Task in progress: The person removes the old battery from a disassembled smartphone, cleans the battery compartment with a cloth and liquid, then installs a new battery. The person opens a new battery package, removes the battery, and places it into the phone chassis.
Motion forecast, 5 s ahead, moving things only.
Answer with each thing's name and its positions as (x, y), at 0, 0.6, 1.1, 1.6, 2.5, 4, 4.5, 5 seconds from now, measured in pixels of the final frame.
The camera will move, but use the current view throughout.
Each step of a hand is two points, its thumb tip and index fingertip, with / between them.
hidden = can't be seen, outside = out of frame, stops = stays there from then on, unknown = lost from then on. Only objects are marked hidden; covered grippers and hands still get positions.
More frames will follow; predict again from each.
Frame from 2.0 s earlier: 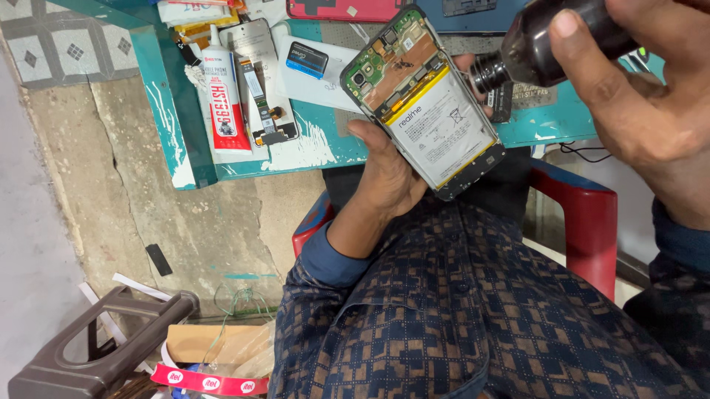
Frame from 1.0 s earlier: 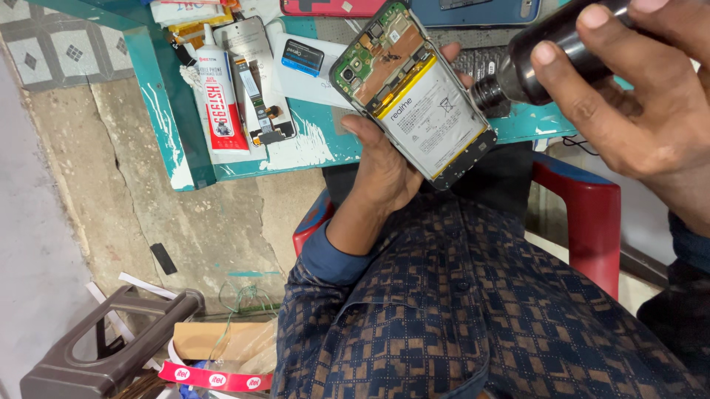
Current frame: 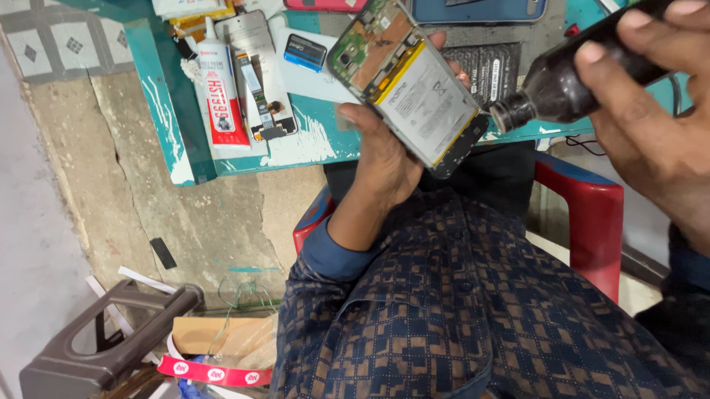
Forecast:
opened smartphone chassis: (407, 84) (421, 88) (419, 87) (419, 87) (406, 85) (389, 68) (352, 96) (369, 90)
dark liquid bottle: (588, 69) (513, 63) (506, 66) (512, 69) (541, 72) (539, 87) hidden hidden
white and yellow realme battery: (426, 106) (440, 111) (440, 117) (440, 114) (426, 96) (413, 83) (367, 111) (380, 109)
left hand: (341, 117)/(435, 51) (374, 119)/(424, 53) (377, 119)/(425, 57) (373, 119)/(428, 57) (366, 122)/(410, 40) (345, 108)/(392, 33) (287, 95)/(368, 56) (295, 86)/(401, 51)
right hand: (600, 92)/(573, 59) (529, 88)/(493, 67) (535, 92)/(492, 67) (521, 105)/(486, 75) (515, 114)/(491, 91) (518, 115)/(490, 93) unknown

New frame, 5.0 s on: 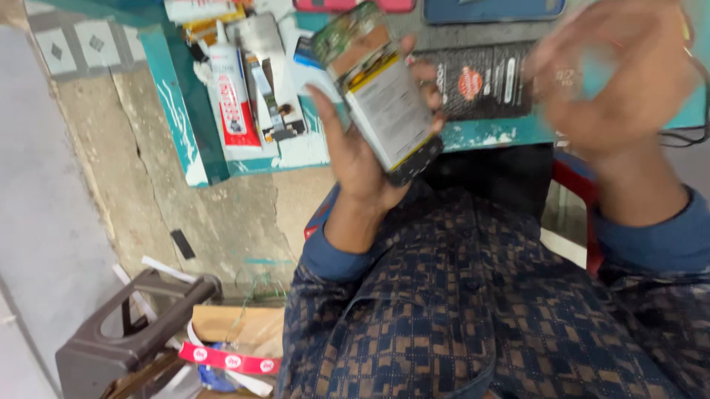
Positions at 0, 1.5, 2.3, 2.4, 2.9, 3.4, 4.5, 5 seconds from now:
opened smartphone chassis: (377, 94) (409, 126) (432, 153) (432, 151) (355, 164) (350, 164) (359, 153) (370, 149)
white and yellow realme battery: (388, 113) (419, 145) (436, 169) (436, 167) (365, 177) (358, 177) (370, 167) (379, 163)
left hand: (302, 92)/(410, 54) (387, 115)/(429, 103) (413, 131)/(450, 136) (412, 131)/(450, 134) (296, 161)/(374, 126) (288, 164)/(369, 128) (296, 155)/(377, 116) (306, 158)/(394, 109)
right hand: (493, 103)/(488, 94) (437, 196)/(435, 187) (441, 222)/(450, 219) (442, 220)/(449, 217) (544, 250)/(553, 257) (542, 215)/(542, 212) unknown

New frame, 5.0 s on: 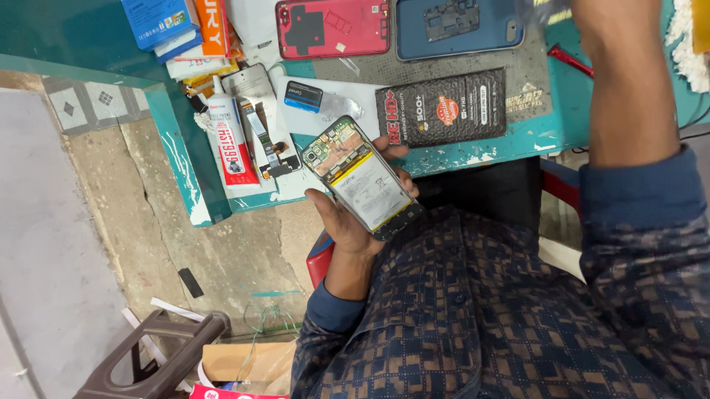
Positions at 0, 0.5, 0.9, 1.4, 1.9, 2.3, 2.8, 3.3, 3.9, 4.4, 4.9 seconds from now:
opened smartphone chassis: (361, 177) (370, 157) (353, 125) (369, 123) (353, 130) (343, 141) (345, 165) (354, 150) (355, 172) (349, 182) (338, 185)
white and yellow realme battery: (371, 190) (385, 172) (370, 141) (384, 136) (373, 142) (366, 149) (364, 160) (374, 151) (374, 168) (366, 177) (358, 177)
thin black card with gold print: hidden (521, 48) (538, 115) (445, 213) (427, 224) (431, 215) (436, 196) (454, 196) (474, 196) (465, 203) (461, 207)
left hand: (301, 191)/(381, 139) (315, 169)/(399, 118) (267, 149)/(372, 85) (298, 125)/(394, 83) (291, 146)/(376, 103) (301, 185)/(349, 115) (388, 163)/(338, 135) (414, 142)/(357, 127) (272, 265)/(328, 145) (271, 283)/(312, 150) (269, 288)/(303, 152)

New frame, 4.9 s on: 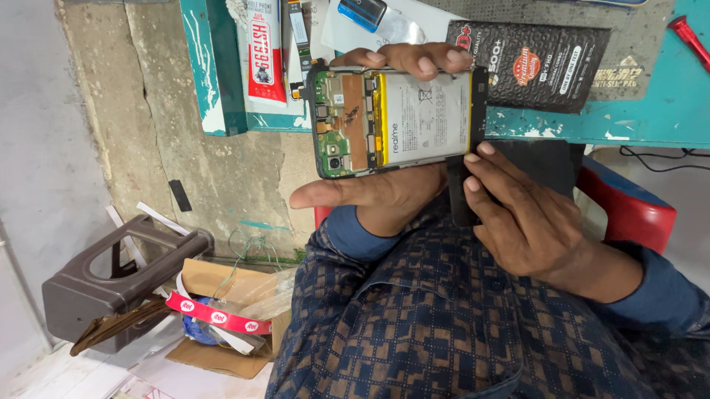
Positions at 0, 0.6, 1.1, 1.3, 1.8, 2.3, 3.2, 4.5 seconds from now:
opened smartphone chassis: (399, 120) (417, 109) (421, 122) (415, 125) (416, 142) (424, 142) (440, 138) (443, 158)
white and yellow realme battery: (426, 115) (440, 111) (446, 120) (442, 123) (447, 132) (446, 139) (450, 167) (468, 170)
thin black card with gold print: (513, 180) (520, 181) (514, 187) (508, 185) (500, 190) (490, 223) (475, 240) (462, 216)
left hand: (289, 218)/(375, 66) (290, 181)/(399, 61) (295, 208)/(402, 72) (303, 207)/(394, 78) (334, 225)/(398, 98) (407, 194)/(409, 98) (440, 126)/(451, 111) (425, 124)/(452, 129)
right hand: (483, 195)/(475, 176) (474, 199)/(473, 184) (463, 212)/(465, 195) (467, 214)/(465, 197) (454, 215)/(456, 207) (474, 242)/(472, 180) (470, 208)/(456, 127) (481, 213)/(474, 193)

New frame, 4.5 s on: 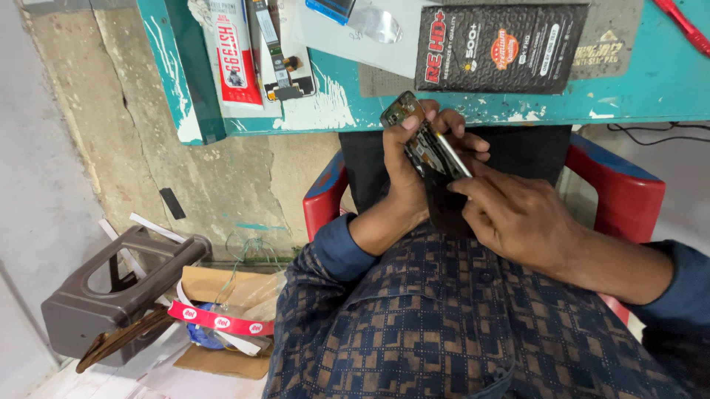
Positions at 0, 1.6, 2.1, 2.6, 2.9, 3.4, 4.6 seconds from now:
opened smartphone chassis: (427, 150) (352, 81) (370, 110) (405, 73) (441, 70) (481, 51) (496, 51)
white and yellow realme battery: (455, 158) hidden hidden hidden hidden outside hidden
thin black card with gold print: (449, 208) hidden hidden hidden hidden outside hidden
left hand: (407, 116)/(435, 119) (274, 64)/(341, 5) (306, 87)/(364, 51) (338, 59)/(407, 1) (392, 63)/outside (429, 83)/(390, 11) (447, 97)/(412, 39)

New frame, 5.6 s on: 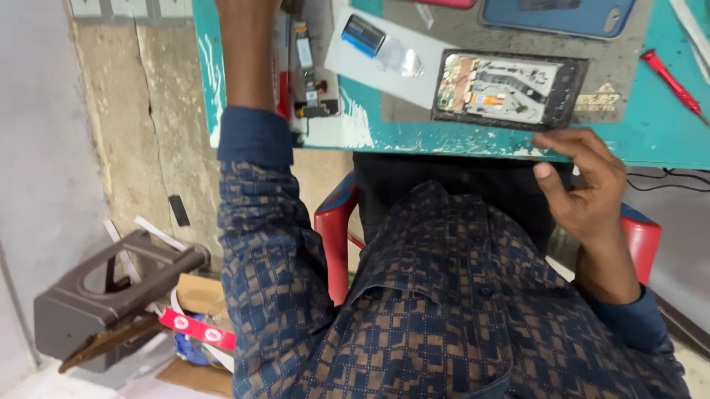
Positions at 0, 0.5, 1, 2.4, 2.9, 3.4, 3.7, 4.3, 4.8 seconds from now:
blue and white battery box sleeve: hidden hidden (430, 51) (403, 69) (421, 58) (429, 67) (420, 60) (404, 71) hidden
plain blue inner battery box: hidden hidden hidden hidden hidden (462, 126) (457, 143) (482, 137) (531, 104)
right hand: (536, 160)/(541, 142) (542, 173)/(544, 149) (562, 119)/(559, 60) (461, 137)/(476, 108) (478, 110)/(457, 119) (470, 140)/(462, 173) (467, 169)/(462, 189) (485, 138)/(474, 121) (561, 149)/(560, 131)

